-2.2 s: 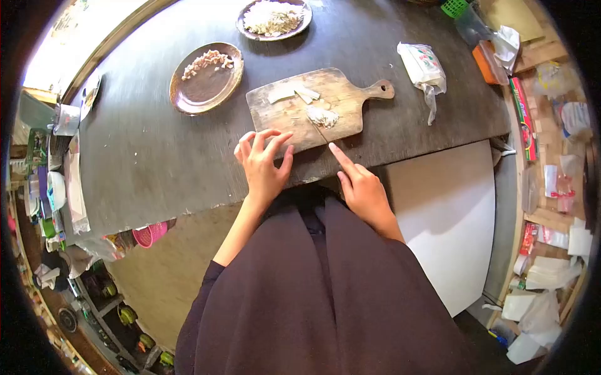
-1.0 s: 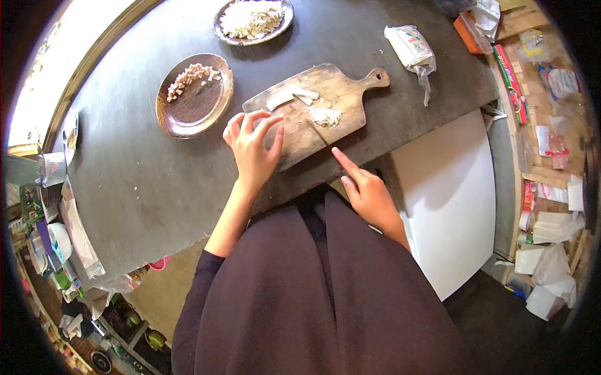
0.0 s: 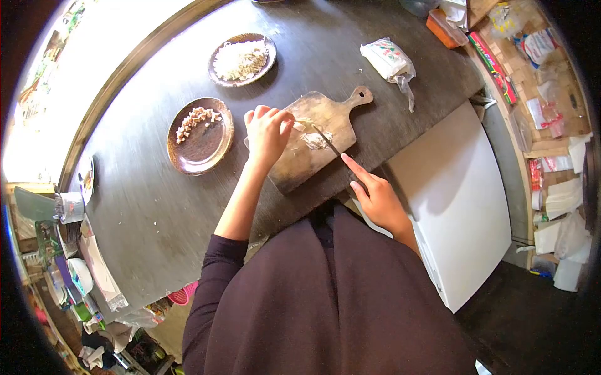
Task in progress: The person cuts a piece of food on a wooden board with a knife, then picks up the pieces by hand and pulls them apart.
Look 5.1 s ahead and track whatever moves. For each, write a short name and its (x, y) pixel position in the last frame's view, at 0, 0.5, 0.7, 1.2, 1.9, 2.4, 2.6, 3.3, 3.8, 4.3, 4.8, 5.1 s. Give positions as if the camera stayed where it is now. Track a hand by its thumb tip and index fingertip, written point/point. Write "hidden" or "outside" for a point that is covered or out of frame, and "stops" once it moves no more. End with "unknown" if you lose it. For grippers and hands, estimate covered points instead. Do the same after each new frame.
small kitchen knife: (332, 146) (320, 154) (313, 159) (315, 156) (309, 162) (309, 166) (309, 169) (319, 160) (313, 169) stops
pale strip of food: (299, 125) (293, 163) (290, 163) (290, 165) (288, 169) (285, 174) (283, 173) (283, 174) (284, 171) (287, 167) stops
left hand: (291, 123)/(290, 118) (286, 173)/(281, 171) (286, 174)/(278, 166) (292, 168)/(284, 159) (291, 170)/(284, 165) (289, 174)/(282, 168) (287, 177)/(279, 170) (286, 180)/(278, 174) (288, 173)/(284, 170) (292, 167)/(287, 164) stops
right hand: (353, 184)/(346, 152) (349, 187)/(335, 160) (343, 191)/(327, 165) (342, 188)/(325, 165) (341, 189)/(324, 166) (344, 185)/(323, 166) (345, 187)/(323, 169) (349, 181)/(330, 160) (343, 189)/(325, 171) (345, 191)/(328, 171) (343, 193)/(327, 172) (341, 196)/(325, 175)

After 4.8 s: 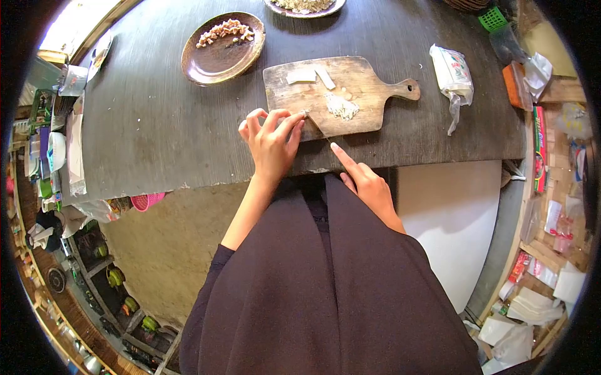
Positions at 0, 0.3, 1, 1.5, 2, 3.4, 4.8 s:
small kitchen knife: (322, 133) (320, 135) (314, 124) (317, 134) (317, 132) (317, 131) (320, 135)

